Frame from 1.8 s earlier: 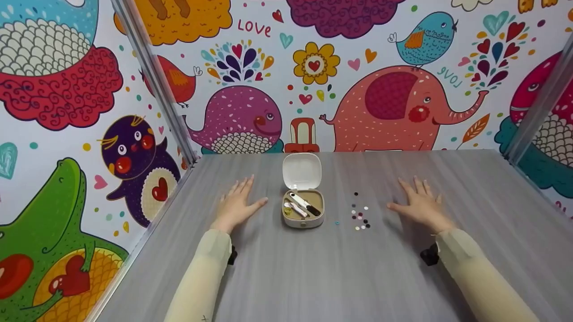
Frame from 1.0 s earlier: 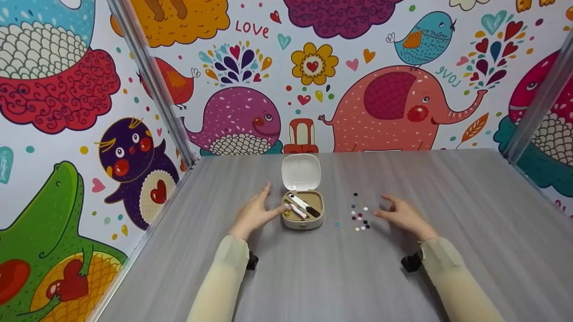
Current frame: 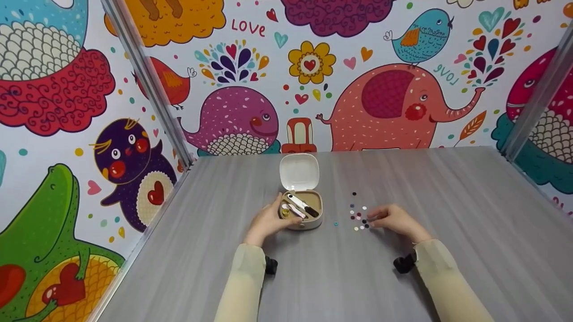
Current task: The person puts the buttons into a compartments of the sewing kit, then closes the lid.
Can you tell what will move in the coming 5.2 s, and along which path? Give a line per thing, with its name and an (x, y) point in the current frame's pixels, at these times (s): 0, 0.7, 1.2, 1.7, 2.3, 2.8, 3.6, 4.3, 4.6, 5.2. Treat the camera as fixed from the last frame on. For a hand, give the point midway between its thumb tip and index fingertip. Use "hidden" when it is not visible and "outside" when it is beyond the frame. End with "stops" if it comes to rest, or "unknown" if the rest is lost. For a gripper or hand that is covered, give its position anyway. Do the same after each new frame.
dark maroon button: (366, 226) (366, 226) (366, 225) (368, 225) (368, 225) (368, 225) (370, 223) (372, 219) (372, 217) (367, 212)

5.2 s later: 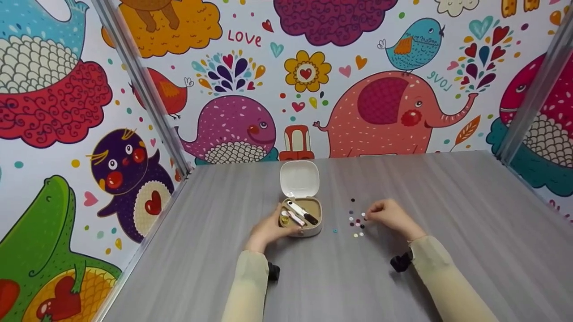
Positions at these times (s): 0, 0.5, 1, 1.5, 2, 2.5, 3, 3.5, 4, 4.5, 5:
dark maroon button: (366, 218) (357, 215) (351, 212) (343, 210) (333, 209) (323, 211) (316, 212) stops
right hand: (366, 221) (358, 218) (352, 215) (344, 213) (334, 212) (323, 213) (318, 215) (317, 217) (317, 218) (318, 213) (353, 208)

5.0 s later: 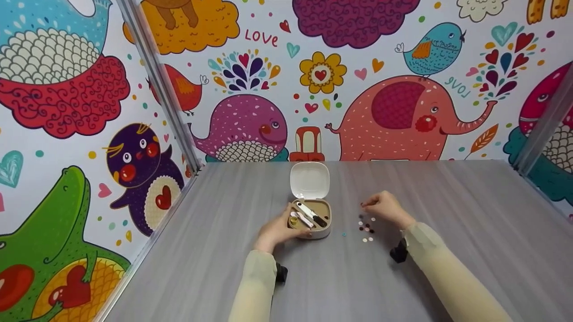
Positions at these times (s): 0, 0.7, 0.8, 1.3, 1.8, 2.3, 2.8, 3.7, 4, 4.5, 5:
white button: (372, 219) (372, 219) (372, 219) (371, 219) (372, 219) (374, 221) (378, 220) (376, 206) (374, 208) (359, 213) (346, 213)
right hand: (363, 213) (373, 222) (372, 222) (371, 223) (372, 224) (374, 225) (380, 224) (379, 211) (376, 212) (365, 216) (349, 216)

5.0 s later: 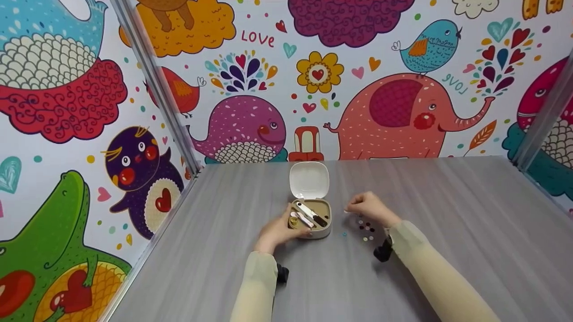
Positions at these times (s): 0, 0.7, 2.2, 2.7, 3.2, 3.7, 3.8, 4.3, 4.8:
white button: (346, 212) (329, 211) (323, 215) stops
right hand: (349, 215) (329, 214) (325, 214) (353, 203) (365, 206) (363, 210) (364, 211) (366, 213) (368, 216)

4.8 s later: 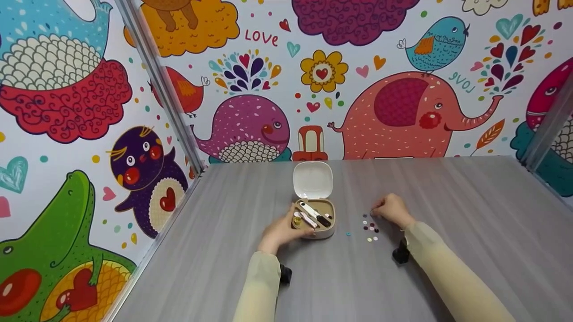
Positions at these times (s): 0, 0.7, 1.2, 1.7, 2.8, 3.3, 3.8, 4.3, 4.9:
black button: (372, 213) (374, 208) (377, 199) (376, 190) (358, 202) (345, 205) (338, 209) (333, 209) (332, 212)
right hand: (372, 217) (380, 214) (380, 204) (381, 195) (359, 205) (348, 209) (339, 212) (334, 213) (332, 215)

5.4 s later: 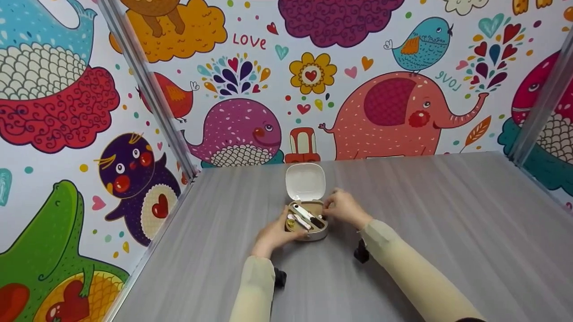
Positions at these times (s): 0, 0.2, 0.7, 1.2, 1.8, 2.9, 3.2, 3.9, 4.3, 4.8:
black button: (369, 230) (369, 230) (369, 230) (369, 230) (369, 231) (369, 229) (372, 224) (375, 204) (374, 203) (368, 206)
right hand: (323, 217) (323, 216) (326, 215) (354, 215) (366, 232) (371, 231) (374, 226) (375, 206) (376, 205) (369, 209)

